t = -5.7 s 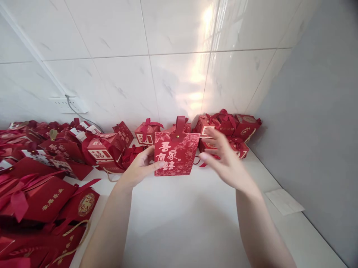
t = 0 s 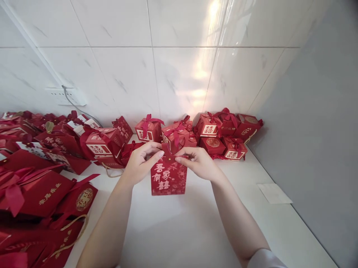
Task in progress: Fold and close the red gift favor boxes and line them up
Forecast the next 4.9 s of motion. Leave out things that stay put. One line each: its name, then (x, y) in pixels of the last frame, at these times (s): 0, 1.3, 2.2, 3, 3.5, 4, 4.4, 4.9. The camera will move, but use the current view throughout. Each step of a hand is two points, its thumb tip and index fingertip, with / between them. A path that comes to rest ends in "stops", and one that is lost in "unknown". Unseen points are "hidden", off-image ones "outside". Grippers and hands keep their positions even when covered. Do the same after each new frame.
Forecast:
red floral gift box with strap handle: (169, 174) (162, 160) (168, 152) (167, 152) (177, 153) (178, 149) (180, 149) (182, 192)
left hand: (164, 153)/(163, 150) (140, 138)/(145, 141) (169, 153)/(164, 140) (161, 148)/(169, 146) (165, 150)/(173, 151) (165, 147)/(173, 145) (164, 144)/(174, 140) (175, 156)/(174, 146)
right hand: (176, 157)/(175, 161) (183, 157)/(169, 157) (175, 156)/(168, 150) (178, 153)/(178, 140) (193, 138)/(176, 146) (201, 136)/(189, 133) (194, 140)/(195, 132) (180, 161)/(176, 158)

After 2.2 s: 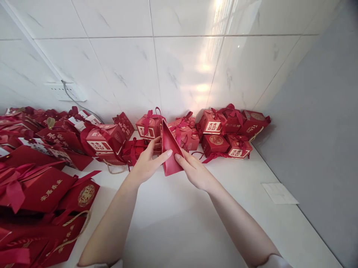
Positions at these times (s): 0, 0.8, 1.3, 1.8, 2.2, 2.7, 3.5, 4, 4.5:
red floral gift box with strap handle: (169, 150) (168, 151) (179, 151) (180, 148) (183, 147) (184, 192) (178, 184) stops
left hand: (171, 152)/(166, 137) (163, 146)/(170, 144) (166, 148)/(175, 149) (166, 145)/(175, 143) (165, 142)/(176, 137) (177, 155)/(176, 144) (175, 171)/(178, 174) (171, 171)/(173, 174) (172, 172)/(173, 175)
right hand: (177, 154)/(170, 148) (180, 151)/(180, 137) (196, 136)/(179, 144) (205, 133)/(191, 130) (198, 137)/(198, 129) (182, 159)/(178, 157) (187, 167)/(176, 169) (194, 170)/(195, 174) (187, 174)/(183, 167)

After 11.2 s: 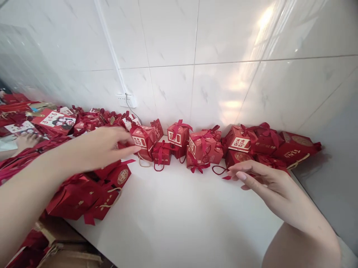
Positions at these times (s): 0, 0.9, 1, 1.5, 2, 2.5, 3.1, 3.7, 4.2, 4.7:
red floral gift box with strap handle: (157, 129) (155, 114) (155, 113) (196, 170) (192, 178) (195, 182) (194, 178) (195, 179) (195, 179) (194, 176)
right hand: (238, 174)/(231, 171) (250, 155)/(244, 158) (250, 156)/(245, 159) (230, 161)/(225, 162) (196, 175)/(192, 161) (195, 169)/(184, 161) (213, 169)/(210, 170) (201, 167)/(198, 161) (201, 170)/(201, 171) (200, 167)/(197, 168)

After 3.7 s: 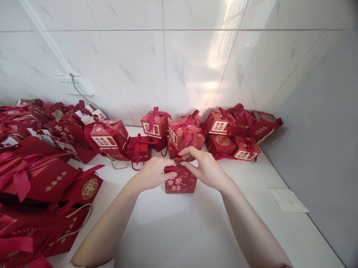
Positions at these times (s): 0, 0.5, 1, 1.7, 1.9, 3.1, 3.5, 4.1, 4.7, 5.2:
red floral gift box with strap handle: (180, 179) (181, 179) (179, 175) (181, 172) (180, 173) (181, 182) (179, 187) (175, 179) (175, 180) (178, 181)
left hand: (175, 173)/(176, 174) (178, 168)/(181, 169) (177, 164)/(177, 169) (175, 166)/(171, 168) (174, 166)/(170, 168) (169, 153)/(173, 154) (174, 172)/(178, 145) (175, 171)/(180, 167) (180, 174)/(177, 170) (183, 176)/(179, 173)
right hand: (186, 164)/(182, 157) (185, 166)/(186, 167) (184, 163)/(181, 164) (184, 160)/(179, 160) (183, 160)/(178, 155) (183, 167)/(175, 168) (191, 166)/(181, 165) (191, 173)/(187, 171) (193, 171)/(188, 171) (185, 162)/(183, 163)

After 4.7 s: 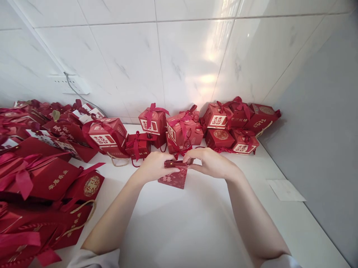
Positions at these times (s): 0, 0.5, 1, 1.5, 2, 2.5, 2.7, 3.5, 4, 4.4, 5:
red floral gift box with strap handle: (173, 175) (176, 175) (176, 171) (176, 172) (176, 171) (176, 171) (176, 171) (177, 171) (177, 171) (177, 162) (174, 180)
left hand: (179, 169)/(176, 166) (182, 170)/(178, 168) (173, 162)/(174, 162) (174, 162)/(176, 157) (173, 159)/(166, 168) (173, 160)/(172, 163) (173, 161)/(173, 162) (173, 159)/(173, 162) (173, 160)/(173, 161) (173, 153)/(174, 151) (172, 179)/(166, 177)
right hand: (191, 165)/(186, 166) (183, 157)/(180, 158) (182, 161)/(181, 162) (180, 161)/(181, 162) (181, 159)/(180, 162) (181, 160)/(180, 162) (181, 160)/(181, 163) (180, 159)/(180, 160) (182, 159)/(180, 161) (183, 153)/(183, 155) (183, 167)/(184, 167)

